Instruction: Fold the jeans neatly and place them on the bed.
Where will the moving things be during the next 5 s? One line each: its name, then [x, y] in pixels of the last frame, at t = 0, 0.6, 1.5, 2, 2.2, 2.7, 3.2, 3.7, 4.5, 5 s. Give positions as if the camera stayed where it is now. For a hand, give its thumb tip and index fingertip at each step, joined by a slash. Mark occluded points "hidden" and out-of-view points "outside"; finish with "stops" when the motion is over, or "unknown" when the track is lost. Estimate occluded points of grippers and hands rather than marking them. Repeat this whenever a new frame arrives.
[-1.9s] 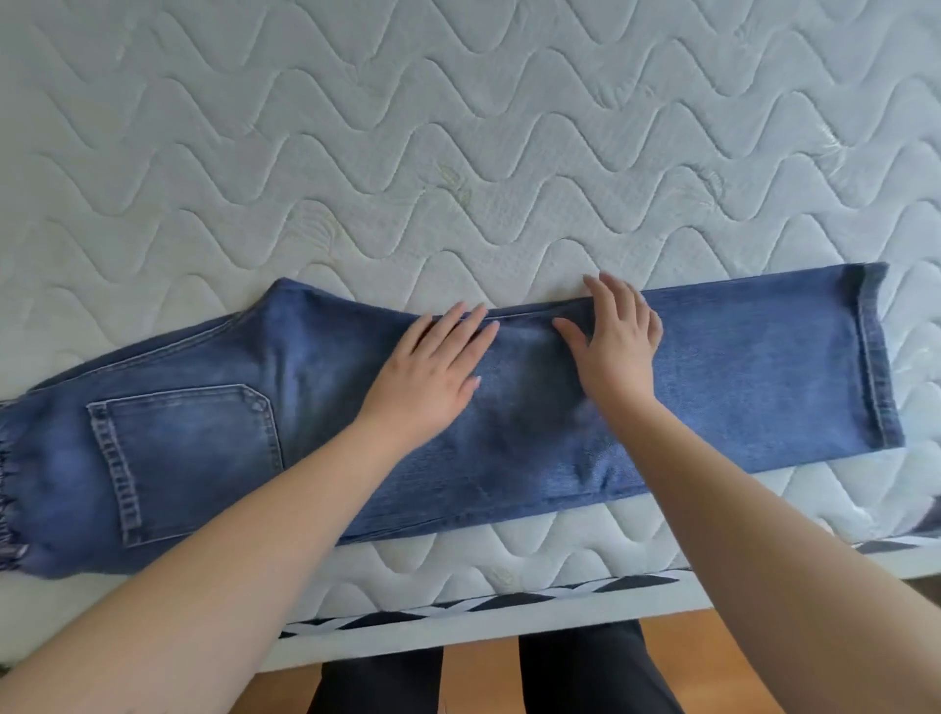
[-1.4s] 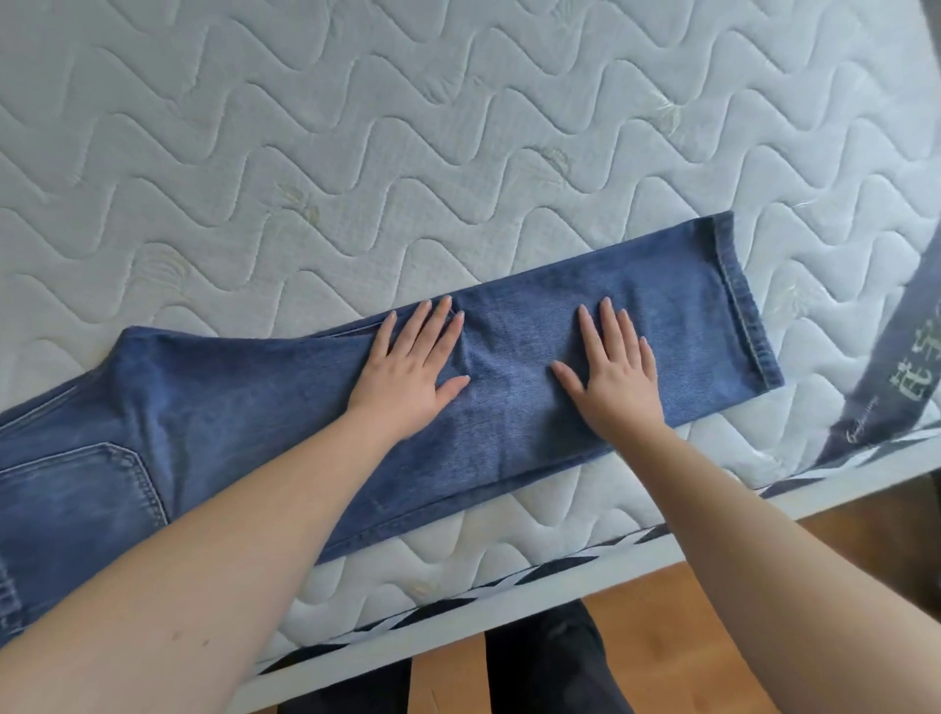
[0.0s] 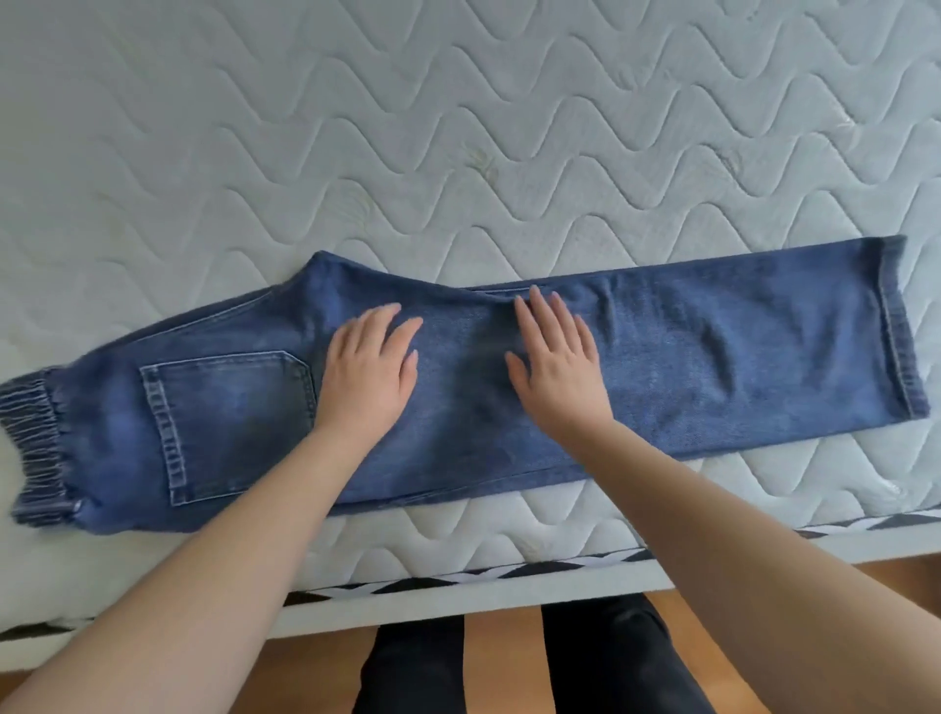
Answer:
blue jeans: [463, 386] [448, 397] [479, 395] [474, 378] [474, 378] [474, 378] [474, 378] [484, 364] [416, 402] [382, 403]
left hand: [406, 349]/[406, 321] [325, 320]/[327, 311] [377, 394]/[336, 337] [372, 397]/[360, 344] [405, 388]/[391, 336] [620, 383]/[626, 324] [689, 376]/[705, 315] [692, 379]/[701, 314] [373, 386]/[345, 341] [304, 377]/[322, 357]
right hand: [513, 351]/[525, 300] [439, 365]/[441, 331] [379, 373]/[384, 322] [504, 362]/[530, 312] [549, 375]/[570, 327] [702, 378]/[723, 340] [853, 350]/[917, 328] [867, 332]/[883, 327] [517, 376]/[532, 317] [376, 436]/[381, 377]

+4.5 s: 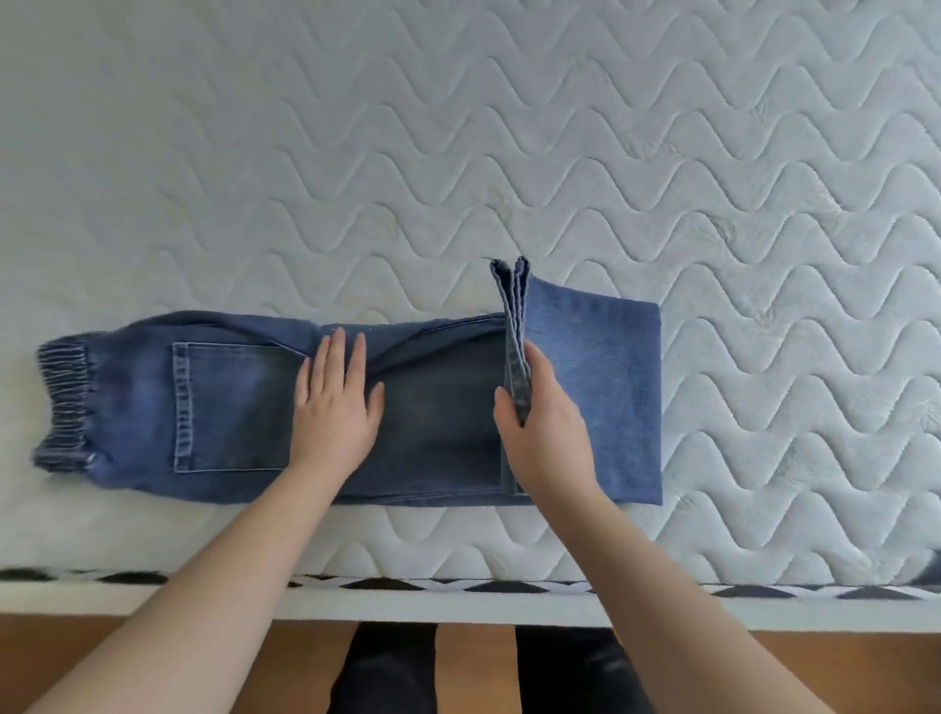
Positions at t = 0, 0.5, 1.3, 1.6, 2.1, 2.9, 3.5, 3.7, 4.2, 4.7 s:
blue jeans: [412, 412] [378, 410] [369, 400] [362, 402] [353, 405] [345, 400] stops
left hand: [373, 387]/[354, 342] [313, 369]/[332, 354] [388, 450]/[358, 441] [374, 459]/[347, 443] [355, 444]/[343, 432] [393, 432]/[370, 386] [448, 430]/[443, 386] [549, 406]/[559, 360] [569, 387]/[589, 343] [446, 390]/[463, 343]
right hand: [501, 389]/[522, 338] [368, 431]/[381, 378] [437, 435]/[423, 386] [412, 385]/[400, 338] [366, 322]/[367, 311] [423, 393]/[422, 343] [549, 397]/[586, 351] [562, 430]/[596, 388] [582, 508]/[601, 462] [519, 435]/[515, 397]

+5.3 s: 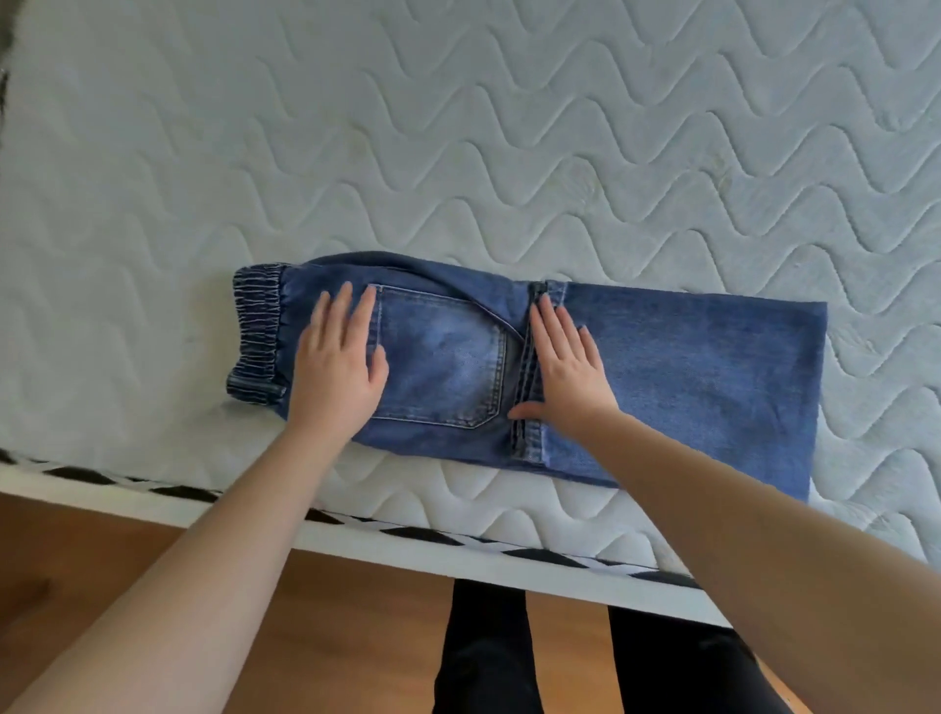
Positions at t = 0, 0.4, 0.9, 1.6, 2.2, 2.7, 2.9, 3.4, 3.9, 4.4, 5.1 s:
blue jeans: [529, 371] [516, 368] [507, 367] [769, 408] [667, 399] [657, 399] [669, 389] [659, 388] stops
left hand: [377, 347]/[362, 290] [297, 329]/[239, 295] [297, 368]/[285, 328] [734, 402]/[751, 284] [719, 336]/[711, 288] [707, 328]/[689, 306] [702, 352]/[694, 322] [632, 381]/[636, 331] [631, 390]/[635, 334] [611, 443]/[603, 378] [574, 364]/[543, 346]
right hand: [506, 413]/[540, 307] [504, 411]/[539, 303] [505, 409]/[539, 304] [601, 376]/[592, 325] [758, 374]/[790, 354] [776, 371]/[812, 356] [806, 356]/[836, 347] [700, 359]/[728, 315] [703, 360]/[736, 309] [711, 419]/[782, 360] [717, 401]/[773, 383]

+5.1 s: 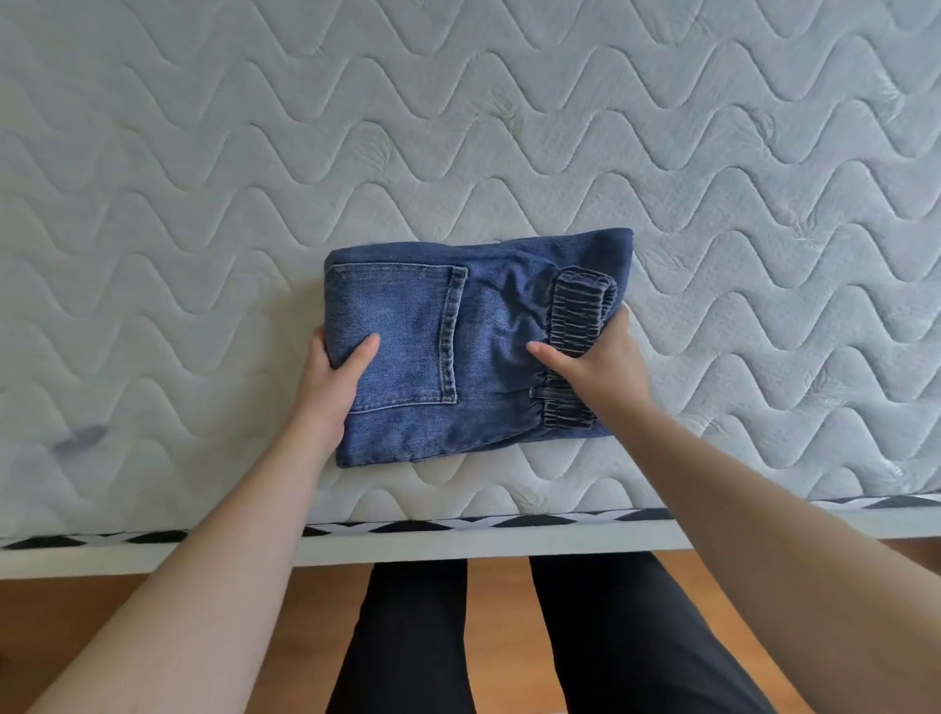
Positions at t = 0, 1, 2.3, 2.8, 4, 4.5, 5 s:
blue jeans: [473, 347] [672, 489] hidden hidden hidden hidden hidden
left hand: [379, 337]/[355, 324] [405, 452]/[336, 222] unknown
right hand: [528, 345]/[588, 316] [910, 515]/outside unknown

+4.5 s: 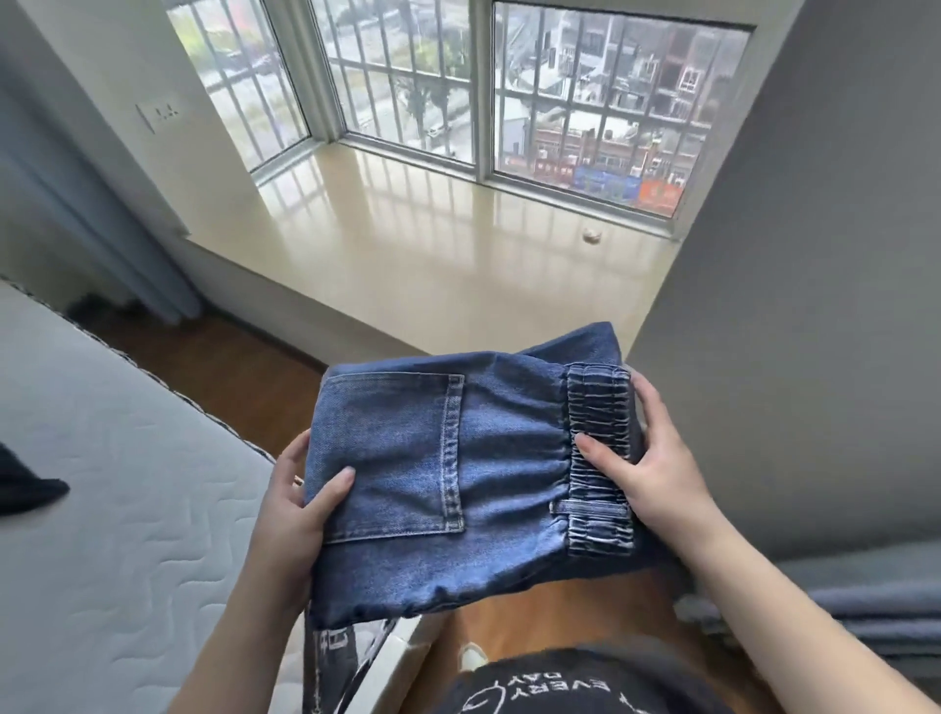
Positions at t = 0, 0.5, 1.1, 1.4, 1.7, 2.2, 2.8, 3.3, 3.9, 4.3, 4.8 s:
blue jeans: [478, 478] [465, 331] [366, 293] [275, 285] [199, 297] [114, 308] [64, 389] [92, 463] [131, 496] [125, 505] [108, 494]
left hand: [353, 474]/[326, 428] [368, 359]/[338, 336] [283, 352]/[253, 334] [203, 344]/[169, 329] [130, 356]/[93, 349] [59, 384]/[28, 387] [21, 466]/outside [37, 526]/[6, 530] [56, 556]/[37, 581] [55, 543]/[64, 555] [56, 537]/[34, 556]
right hand: [575, 441]/[612, 367] [525, 303]/[543, 257] [413, 262]/[414, 225] [323, 256]/[321, 217] [253, 265]/[248, 227] [156, 279]/[152, 251] [117, 361]/[111, 346] [163, 435]/[170, 428] [155, 427]/[162, 425] [169, 469]/[176, 455] [146, 465]/[120, 458]

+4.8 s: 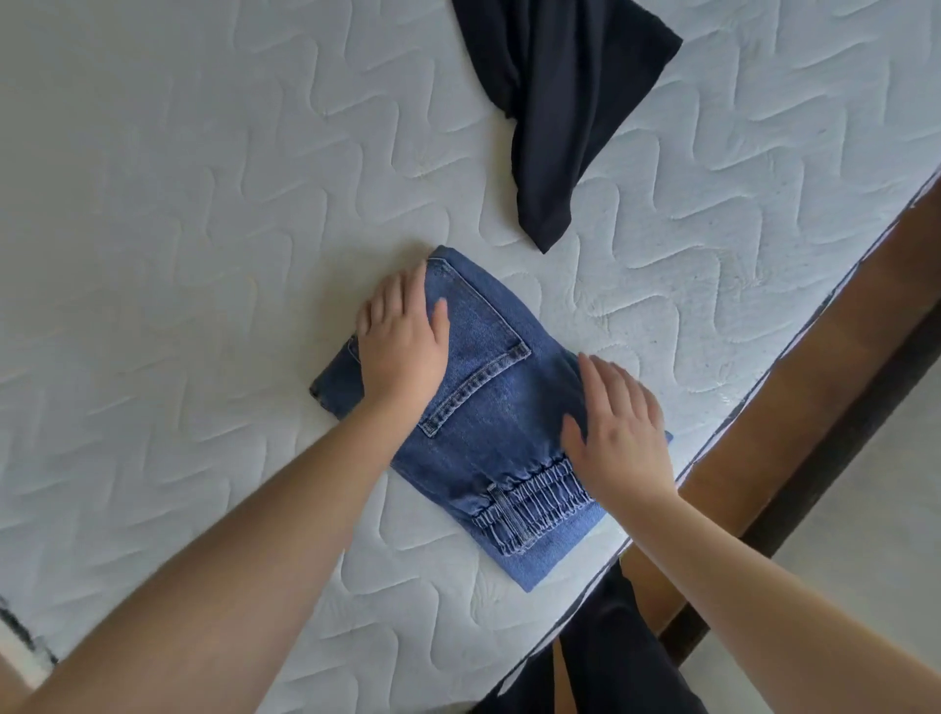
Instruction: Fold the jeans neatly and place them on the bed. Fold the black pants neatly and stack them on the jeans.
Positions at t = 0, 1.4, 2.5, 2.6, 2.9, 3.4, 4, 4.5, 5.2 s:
left hand: [436, 303]/[414, 270] [481, 438]/[441, 402] outside/[569, 599] outside/[529, 692] unknown
right hand: [566, 415]/[589, 355] [494, 380]/[493, 331] [781, 691]/[769, 586] outside/[833, 666] unknown

